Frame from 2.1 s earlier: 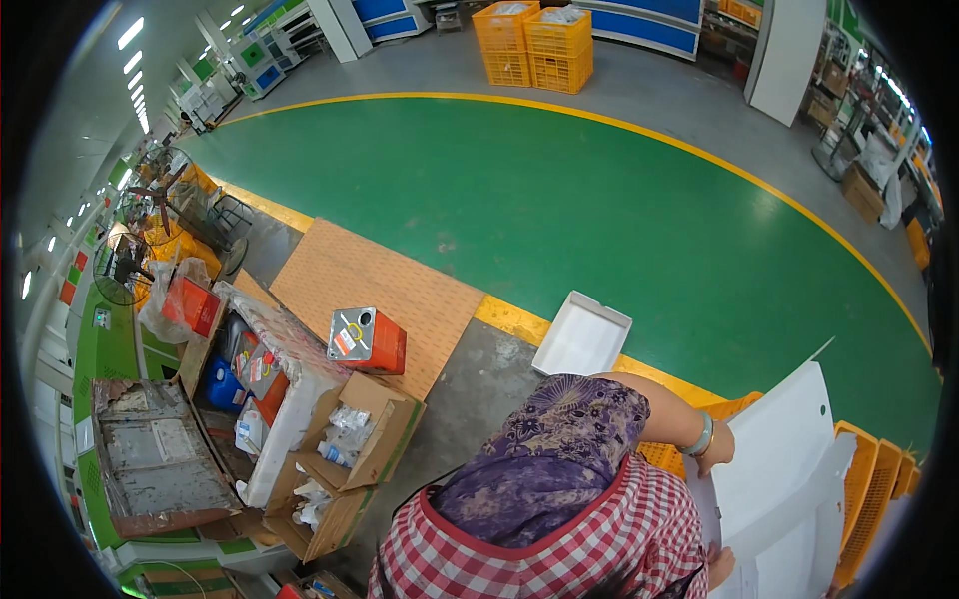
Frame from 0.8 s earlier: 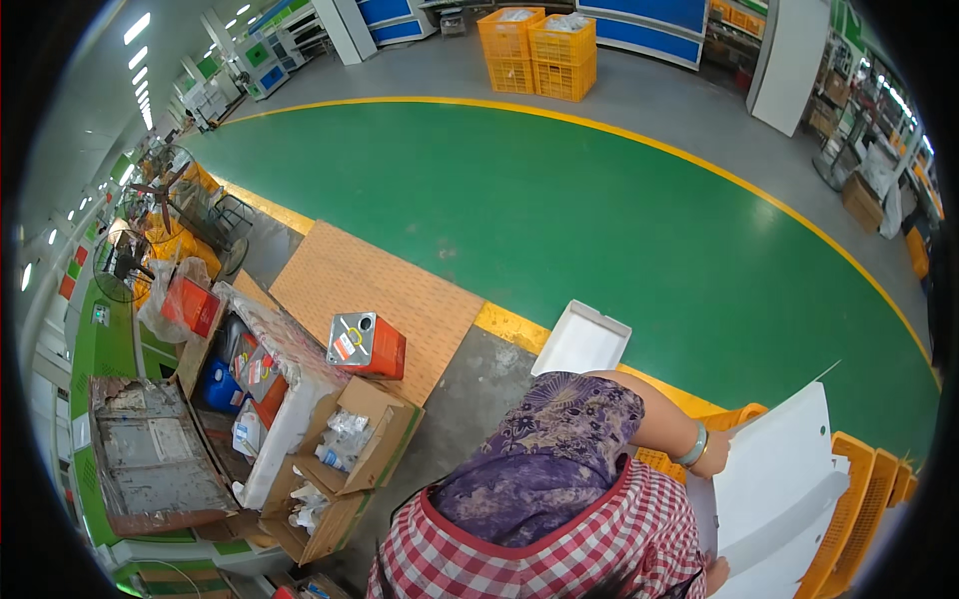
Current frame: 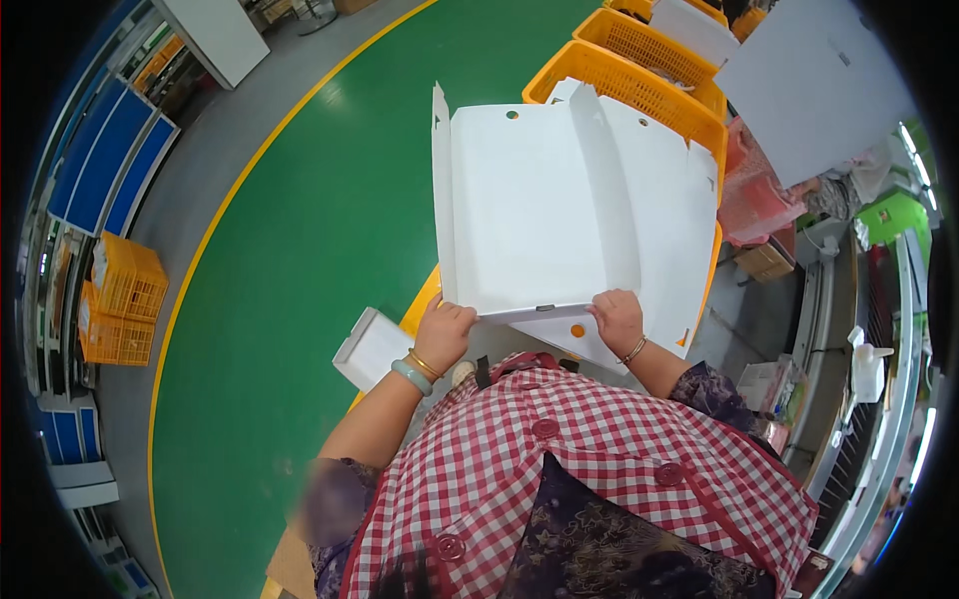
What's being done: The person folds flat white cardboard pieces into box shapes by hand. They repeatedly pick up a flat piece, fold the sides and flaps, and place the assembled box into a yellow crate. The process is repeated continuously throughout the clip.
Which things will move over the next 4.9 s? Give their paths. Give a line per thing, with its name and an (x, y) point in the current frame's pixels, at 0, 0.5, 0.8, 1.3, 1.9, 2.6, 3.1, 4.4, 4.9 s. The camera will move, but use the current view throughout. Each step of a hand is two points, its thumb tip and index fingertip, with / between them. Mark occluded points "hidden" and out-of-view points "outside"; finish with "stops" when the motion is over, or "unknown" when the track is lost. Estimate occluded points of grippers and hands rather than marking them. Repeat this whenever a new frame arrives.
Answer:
white cardboard box: (532, 207) (562, 213) (543, 235) (566, 224) (613, 382) (625, 403) (625, 438) (607, 428) (625, 412)
left hand: (472, 320)/(471, 318) (570, 376)/(579, 365) (445, 305)/(444, 292) (406, 118)/(434, 100) (447, 307)/(460, 273) (558, 353)/(551, 333) (570, 396)/(569, 376) (524, 397)/(532, 330) (507, 306)/(487, 279)
right hand: (588, 308)/(598, 309) (513, 263)/(529, 245) (546, 286)/(543, 274) (712, 311)/(700, 287) (731, 431)/(741, 406) (697, 398)/(706, 374) (650, 447)/(657, 430) (680, 422)/(717, 406) (727, 399)/(749, 377)

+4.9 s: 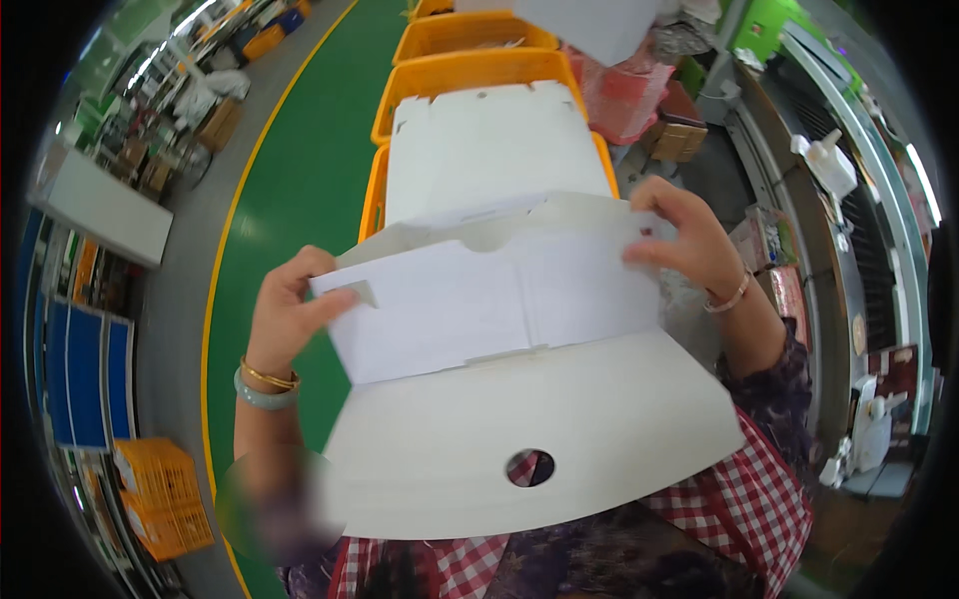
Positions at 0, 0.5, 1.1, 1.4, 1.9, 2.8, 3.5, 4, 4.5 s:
white cardboard box: (509, 329) (478, 204) (444, 175) (457, 194) (412, 201) (406, 167) (441, 191) (430, 246) (389, 177)
left hand: (352, 300)/(331, 290) (274, 235)/(243, 216) (280, 230)/(252, 211) (325, 261)/(317, 243) (290, 244)/(287, 225) (311, 241)/(269, 204) (363, 199)/(344, 155) (341, 226)/(324, 253) (399, 277)/(367, 292)
right hand: (628, 257)/(640, 223) (536, 133)/(543, 121) (542, 123)/(527, 101) (585, 178)/(567, 108) (548, 157)/(544, 108) (568, 149)/(582, 92) (596, 189)/(552, 167) (592, 223)/(563, 183) (526, 247)/(519, 226)

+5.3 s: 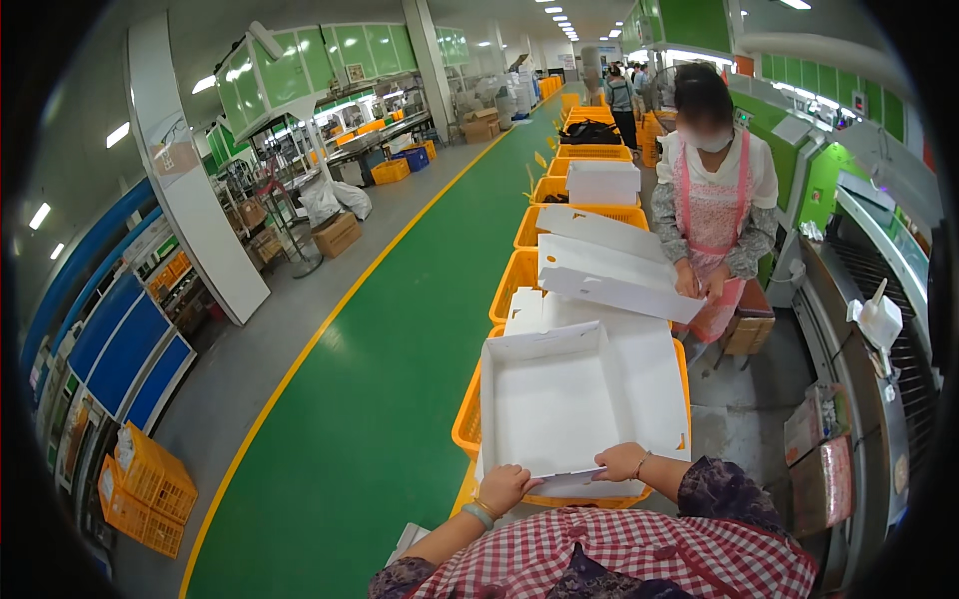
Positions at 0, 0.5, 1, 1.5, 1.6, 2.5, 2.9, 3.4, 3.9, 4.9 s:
left hand: (541, 483)/(522, 484) (544, 480)/(525, 481) (544, 480)/(525, 481) (540, 487)/(521, 481) (539, 488)/(521, 479) (529, 483)/(516, 474) (526, 489)/(514, 477) (524, 492)/(511, 490) (515, 493)/(505, 493) (526, 496)/(520, 494)
right hand: (594, 481)/(605, 468) (604, 470)/(615, 456) (604, 468)/(619, 457) (609, 474)/(621, 466) (609, 474)/(620, 467) (614, 474)/(625, 465) (614, 474)/(624, 467) (612, 475)/(622, 467) (610, 481)/(618, 472) (594, 481)/(603, 478)

